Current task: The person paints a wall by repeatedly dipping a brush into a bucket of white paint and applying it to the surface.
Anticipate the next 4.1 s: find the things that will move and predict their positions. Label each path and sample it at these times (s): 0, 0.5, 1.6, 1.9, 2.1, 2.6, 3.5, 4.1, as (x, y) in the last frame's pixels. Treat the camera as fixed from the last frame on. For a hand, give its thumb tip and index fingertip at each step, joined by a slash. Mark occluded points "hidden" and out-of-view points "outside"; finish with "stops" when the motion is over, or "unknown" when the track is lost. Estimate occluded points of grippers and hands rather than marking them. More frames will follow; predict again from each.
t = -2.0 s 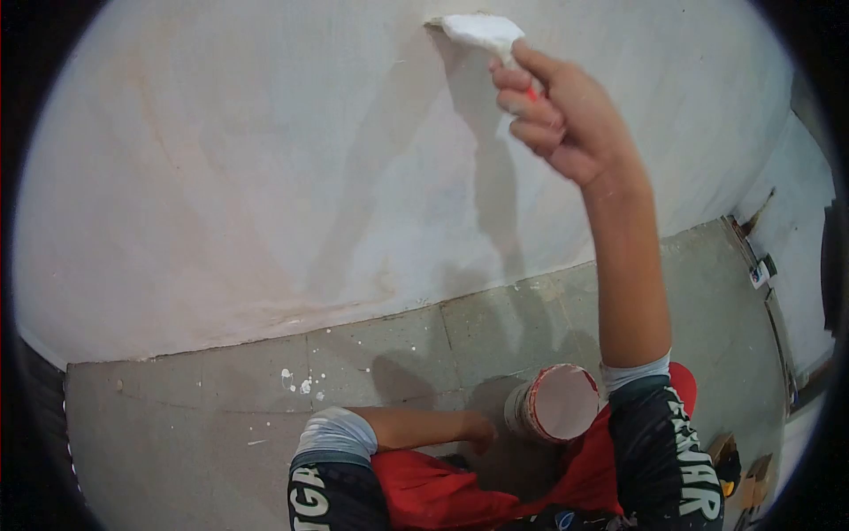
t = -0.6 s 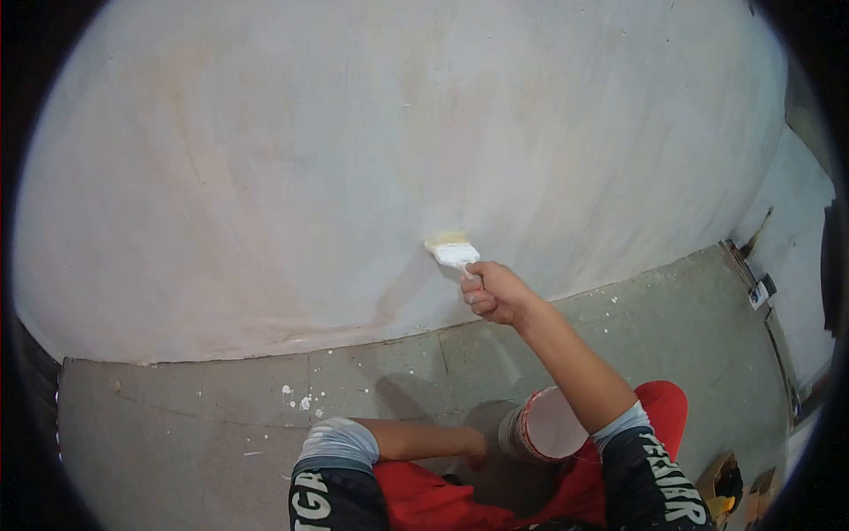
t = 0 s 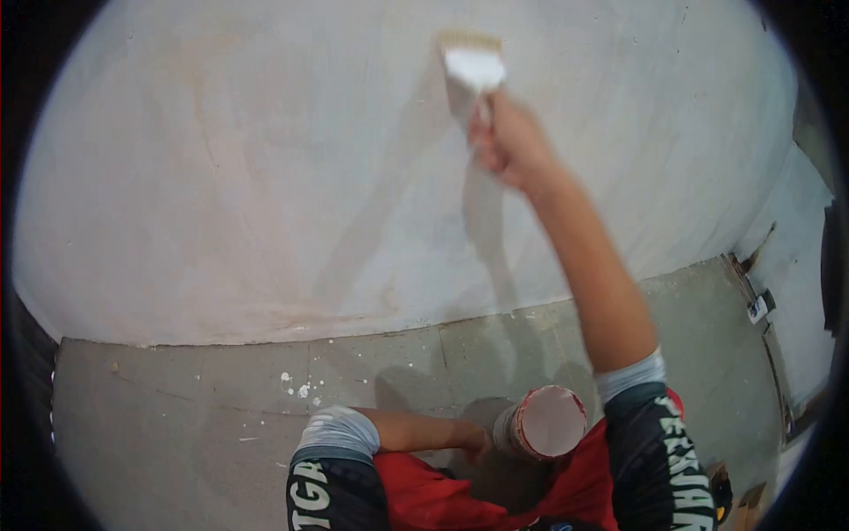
white paintbrush: (474, 69) (485, 241) (472, 355) (484, 353) (494, 351) (509, 342) (464, 419) (465, 418)
red-rimmed paint bucket: (545, 422) (545, 422) (545, 422) (545, 422) (545, 422) (541, 424) (471, 424) (473, 424)
left hand: (469, 456)/(466, 451) (462, 460)/(457, 455) (460, 439)/(450, 435) (495, 445)/(485, 445) (519, 440)/(511, 442) (517, 426)/(512, 430) (442, 414)/(430, 420) (443, 415)/(430, 421)
right hand: (489, 89)/(483, 107) (516, 252)/(515, 271) (491, 351)/(486, 342) (502, 349)/(500, 340) (513, 348)/(512, 338) (534, 344)/(538, 333) (479, 429)/(468, 422) (487, 421)/(481, 418)

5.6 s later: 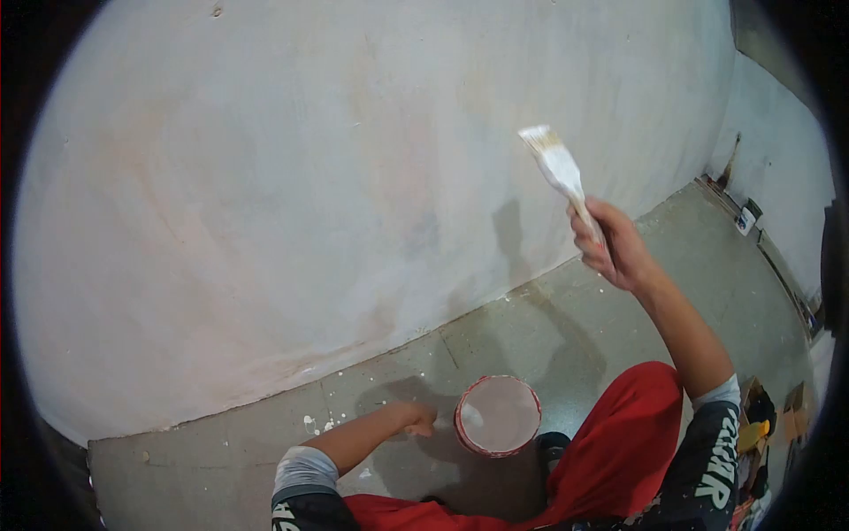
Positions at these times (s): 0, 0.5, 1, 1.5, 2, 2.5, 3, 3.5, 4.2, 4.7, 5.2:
white paintbrush: (560, 169) (492, 79) (494, 55) (491, 93) (478, 200) (506, 15) (507, 134) (485, 139) outside (378, 129) (363, 125)
left hand: (424, 430)/(417, 430) (434, 427)/(430, 422) (433, 424)/(427, 419) (436, 427)/(429, 425) (431, 428)/(424, 424) (429, 429)/(422, 425) (432, 428)/(424, 424) (432, 426)/(425, 422) (434, 428)/(429, 424) (448, 434)/(450, 427) (435, 429)/(437, 423)
right hand: (588, 202)/(571, 217) (521, 108)/(519, 85) (527, 79)/(525, 63) (520, 97)/(519, 86) (504, 213)/(500, 201) (537, 33)/(540, 26) (539, 144)/(537, 133) (509, 165)/(509, 153) outside (405, 120)/(411, 113) (390, 163)/(388, 153)

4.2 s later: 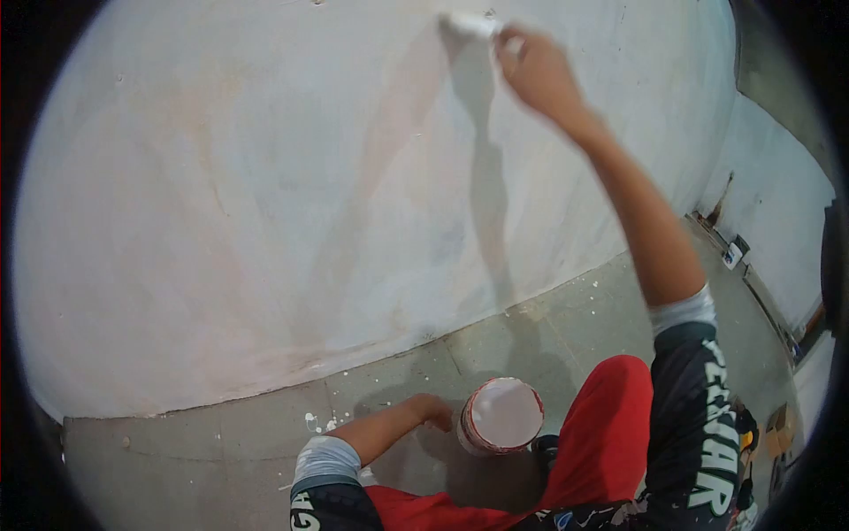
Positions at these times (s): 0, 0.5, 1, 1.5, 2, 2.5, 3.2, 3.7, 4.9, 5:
white paintbrush: (474, 27) (442, 142) (432, 136) (425, 76) (453, 276) (501, 413) (486, 408) (485, 416) (528, 383) (521, 359)
left hand: (443, 425)/(436, 424) (458, 430)/(457, 426) (446, 426)/(445, 421) (449, 429)/(446, 426) (450, 428)/(441, 428) (454, 424)/(449, 433) (473, 413)/(463, 424) (474, 413)/(462, 424) (444, 424)/(441, 427) (427, 424)/(415, 423)
right hand: (498, 43)/(502, 36) (468, 139)/(471, 134) (452, 173)/(450, 164) (446, 94)/(450, 91) (477, 265)/(480, 259) (523, 403)/(517, 402) (498, 420)/(493, 417) (502, 418)/(500, 417) (551, 368)/(544, 378) (547, 348)/(541, 358)

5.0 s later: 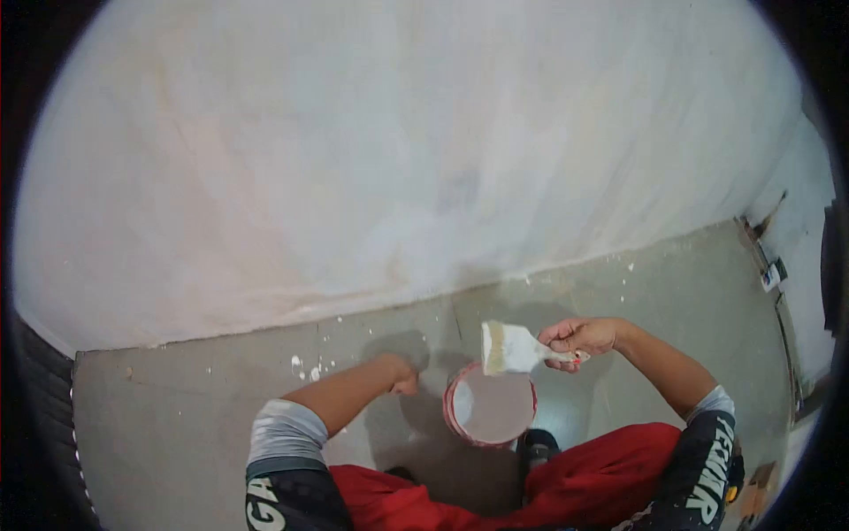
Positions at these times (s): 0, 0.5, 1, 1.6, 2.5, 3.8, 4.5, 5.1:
white paintbrush: (519, 349) outside (327, 33) (312, 82) (400, 115) outside outside (338, 87)
left hand: (409, 392)/(398, 387) (417, 392)/(414, 395) (424, 405)/(417, 404) (427, 406)/(425, 397) stops
right hand: (553, 344)/(543, 354) outside (358, 48)/(367, 26) (344, 91)/(354, 75) (437, 117)/(448, 111) outside outside (365, 83)/(382, 71)

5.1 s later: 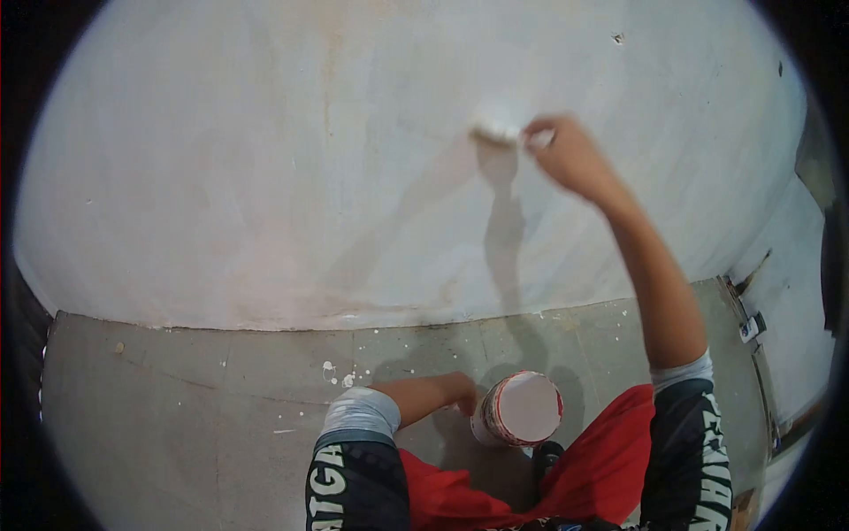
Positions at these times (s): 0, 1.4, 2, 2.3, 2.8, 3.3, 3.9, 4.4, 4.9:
white paintbrush: (500, 133) (513, 280) (503, 277) (481, 282) (474, 289) (501, 408) (463, 411) (466, 408) (517, 417)
red-rimmed paint bucket: (521, 409) (521, 409) (521, 409) (507, 413) (478, 418) stops
left hand: (466, 411)/(465, 405) (443, 435)/(432, 438) (498, 420)/(488, 424) (482, 419)/(469, 423) (438, 421)/(427, 424) (412, 418)/(402, 421) (441, 416)/(425, 422) (436, 421)/(428, 425) (405, 444)/(401, 449)
right hand: (528, 140)/(533, 133) (539, 290)/(513, 281) (526, 289)/(501, 281) (508, 293)/(487, 284) (510, 294)/(494, 285) (525, 402)/(515, 397) (474, 419)/(466, 408) (488, 415)/(487, 409) (547, 418)/(545, 432)

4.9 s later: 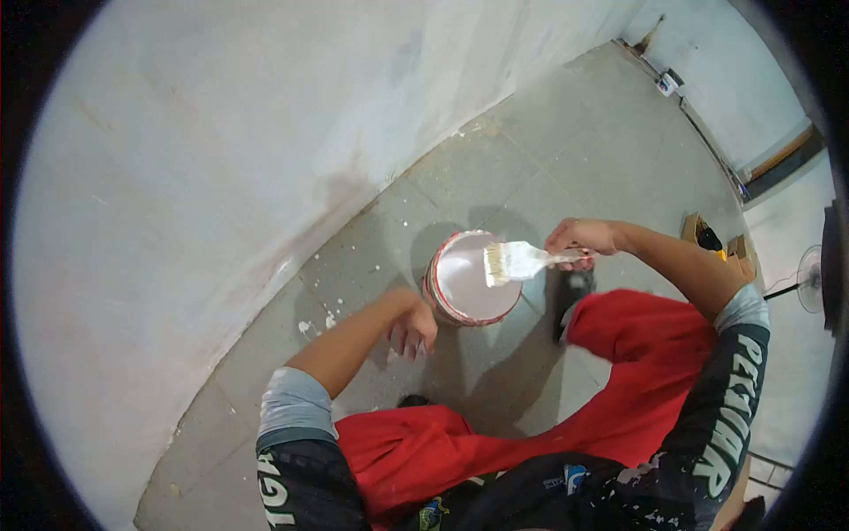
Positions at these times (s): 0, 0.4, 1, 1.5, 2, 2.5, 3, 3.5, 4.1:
white paintbrush: (520, 262) (574, 59) hidden hidden outside hidden hidden outside outside
left hand: (429, 350)/(427, 352) (442, 383)/(428, 386) (466, 320)/(434, 319) (443, 296)/(414, 296) stops
right hand: (552, 248)/(557, 262) (610, 87)/(602, 110) unknown

